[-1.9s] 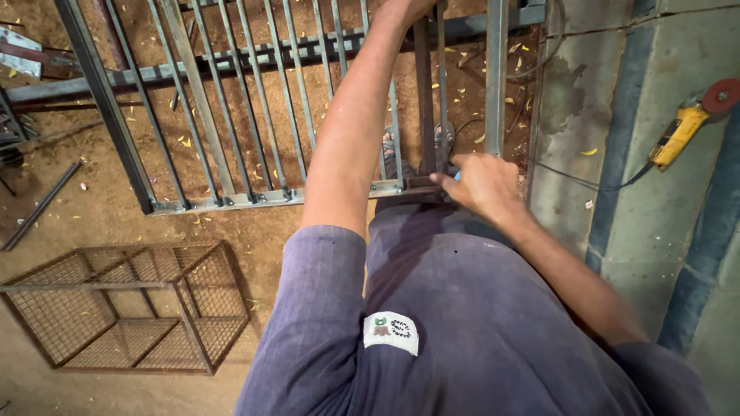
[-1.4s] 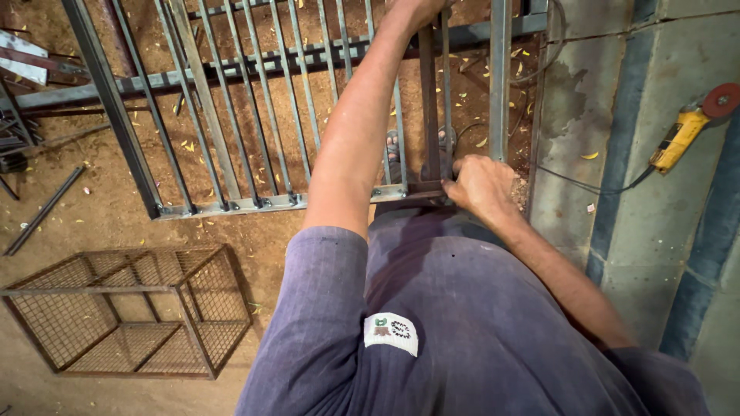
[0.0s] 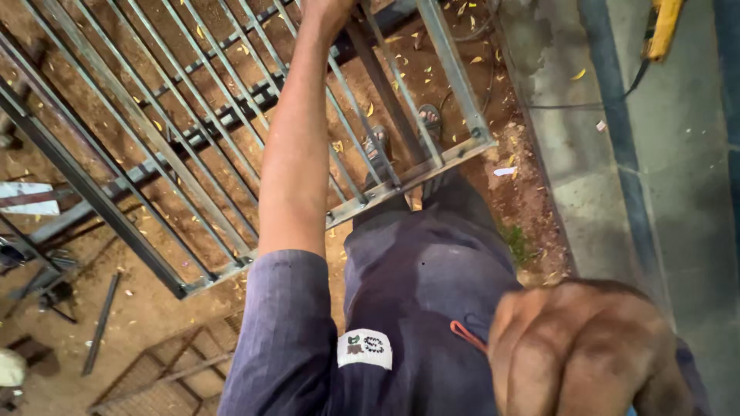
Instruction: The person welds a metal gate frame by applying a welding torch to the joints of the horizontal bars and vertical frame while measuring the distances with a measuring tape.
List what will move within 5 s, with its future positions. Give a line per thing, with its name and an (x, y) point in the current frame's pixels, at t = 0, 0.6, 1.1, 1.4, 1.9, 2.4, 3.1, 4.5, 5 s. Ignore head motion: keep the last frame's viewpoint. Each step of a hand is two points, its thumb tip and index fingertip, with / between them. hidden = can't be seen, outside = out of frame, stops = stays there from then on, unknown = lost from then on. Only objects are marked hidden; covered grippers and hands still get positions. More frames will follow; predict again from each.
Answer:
blue tape measure: (630, 411) outside (503, 380) (424, 266) (374, 173) (372, 161) (441, 184) hidden (463, 161)
thin square steel rod: (397, 79) (401, 68) (401, 63) (420, 72) (414, 59) (417, 63) (413, 62) (413, 67) (410, 62)
right hand: outside outside (539, 414)/(501, 404) (429, 268)/(420, 245) (386, 164)/(376, 159) (384, 154)/(377, 145) (455, 181)/(445, 158) (447, 163)/(459, 161) (449, 158)/(458, 154)

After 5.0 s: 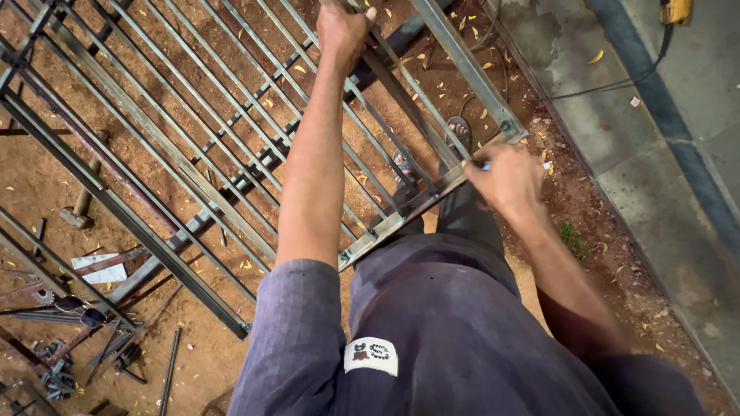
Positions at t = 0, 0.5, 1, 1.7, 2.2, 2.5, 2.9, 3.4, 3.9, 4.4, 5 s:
blue tape measure: (484, 166) (575, 315) (632, 400) (401, 206) (394, 183) (398, 176) (397, 175) (457, 182) (556, 97) (546, 94) (525, 100)
thin square steel rod: (412, 83) (411, 85) (416, 74) (406, 83) (405, 77) (408, 74) (411, 71) (414, 78) (437, 93) (437, 95) (423, 102)
left hand: (370, 15)/(352, 14) (368, 11)/(359, 16) outside/(355, 9) (367, 19)/(359, 30) (370, 14)/(360, 27) (373, 9)/(365, 22) (372, 6)/(364, 21) (375, 10)/(363, 21) (396, 16)/(390, 28) (391, 14)/(388, 30) (374, 32)/(377, 37)
right hand: (469, 166)/(478, 161) (613, 287)/(549, 270) (663, 392)/outside (410, 200)/(404, 188) (404, 170)/(395, 174) (406, 165)/(397, 166) (407, 164)/(398, 163) (450, 166)/(451, 155) (541, 113)/(533, 106) (533, 114)/(524, 102) (514, 119)/(505, 106)

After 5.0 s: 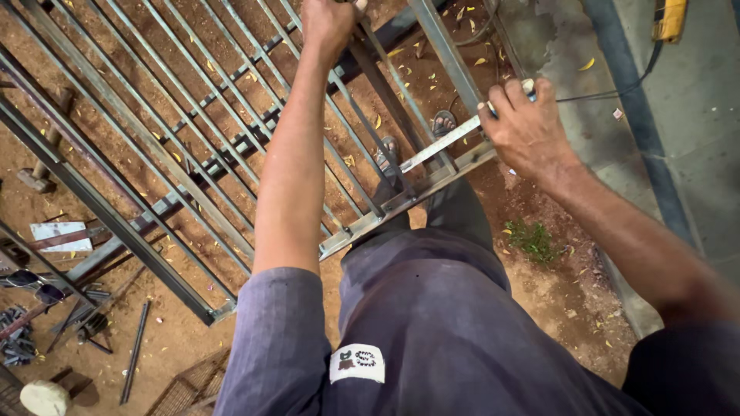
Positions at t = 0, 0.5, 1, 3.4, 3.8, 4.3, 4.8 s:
blue tape measure: (509, 99) (487, 150) (377, 192) (361, 213) stops
thin square steel rod: (402, 88) (399, 91) (444, 81) (411, 82) stops
left hand: (350, 5)/(354, 11) (347, 3)/(352, 15) (364, 20)/(365, 31) outside/(358, 10) stops
right hand: (496, 120)/(487, 104) (466, 148)/(470, 130) (377, 185)/(374, 170) (454, 170)/(464, 162) stops

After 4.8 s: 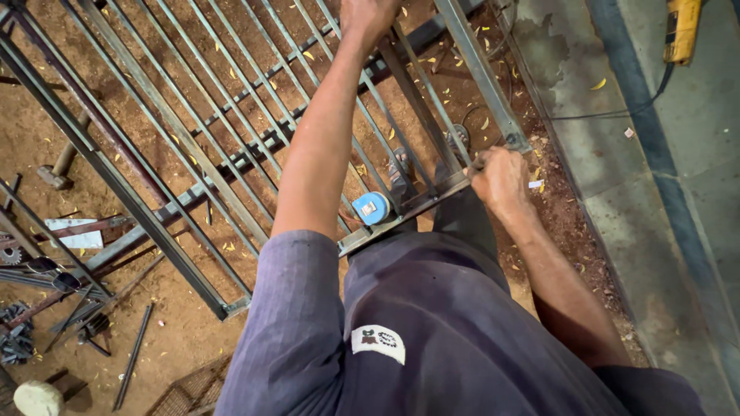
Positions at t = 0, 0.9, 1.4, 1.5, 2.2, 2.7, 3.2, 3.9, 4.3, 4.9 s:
blue tape measure: (371, 209) (371, 209) (371, 209) (371, 209) (371, 209) (371, 209) (371, 209) (365, 200) (498, 175) (695, 329)
thin square steel rod: (427, 83) (416, 70) (411, 71) (410, 72) (416, 80) (408, 66) (409, 61) (414, 59) (409, 59) (391, 61)
right hand: (469, 170)/(474, 164) (472, 172)/(477, 168) (469, 169)/(476, 164) (467, 169)/(475, 164) (464, 163)/(474, 157) (464, 169)/(471, 164) (375, 230)/(368, 191) (364, 218)/(355, 181) (493, 203)/(473, 151) outside/(708, 390)

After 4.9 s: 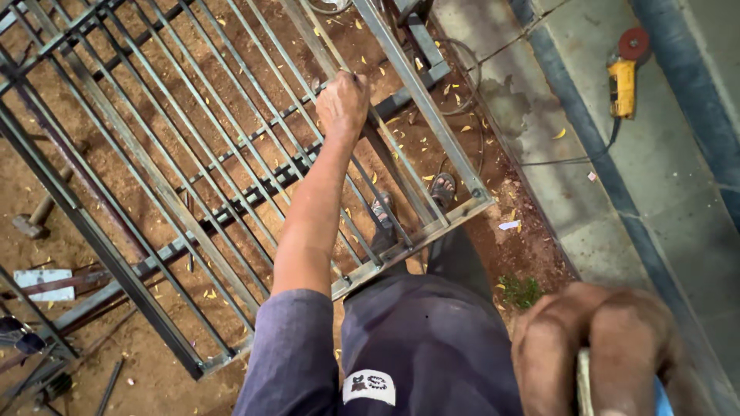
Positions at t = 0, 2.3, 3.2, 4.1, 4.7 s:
blue tape measure: (624, 391) (472, 233) hidden hidden hidden
thin square steel rod: (385, 132) (408, 149) stops
left hand: (357, 75)/(349, 86) (377, 82)/(373, 90) (377, 79)/(371, 87) (380, 80)/(372, 91) (380, 83)/(371, 94)
right hand: outside (452, 238)/(455, 220) (444, 230)/(454, 227) (446, 230)/(453, 227) (446, 235)/(459, 229)

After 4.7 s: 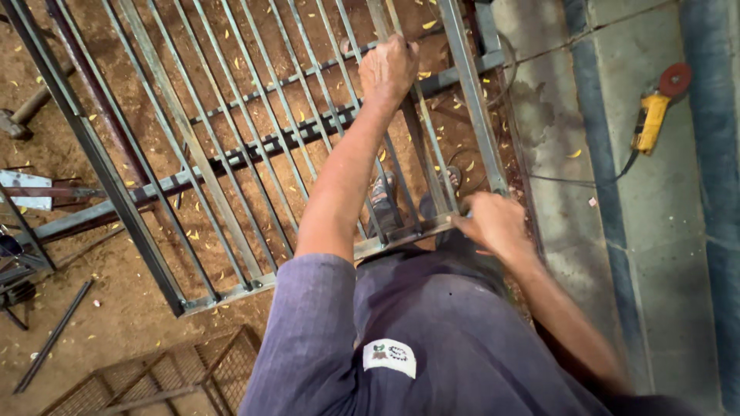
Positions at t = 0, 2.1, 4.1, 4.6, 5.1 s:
blue tape measure: hidden (545, 140) hidden (364, 238) (366, 217)
thin square steel rod: (428, 120) (422, 117) hidden (445, 126) (441, 113)
right hand: (456, 218)/(469, 214) (530, 156)/(514, 143) (375, 225)/(357, 210) (368, 243)/(366, 219) (373, 220)/(369, 196)

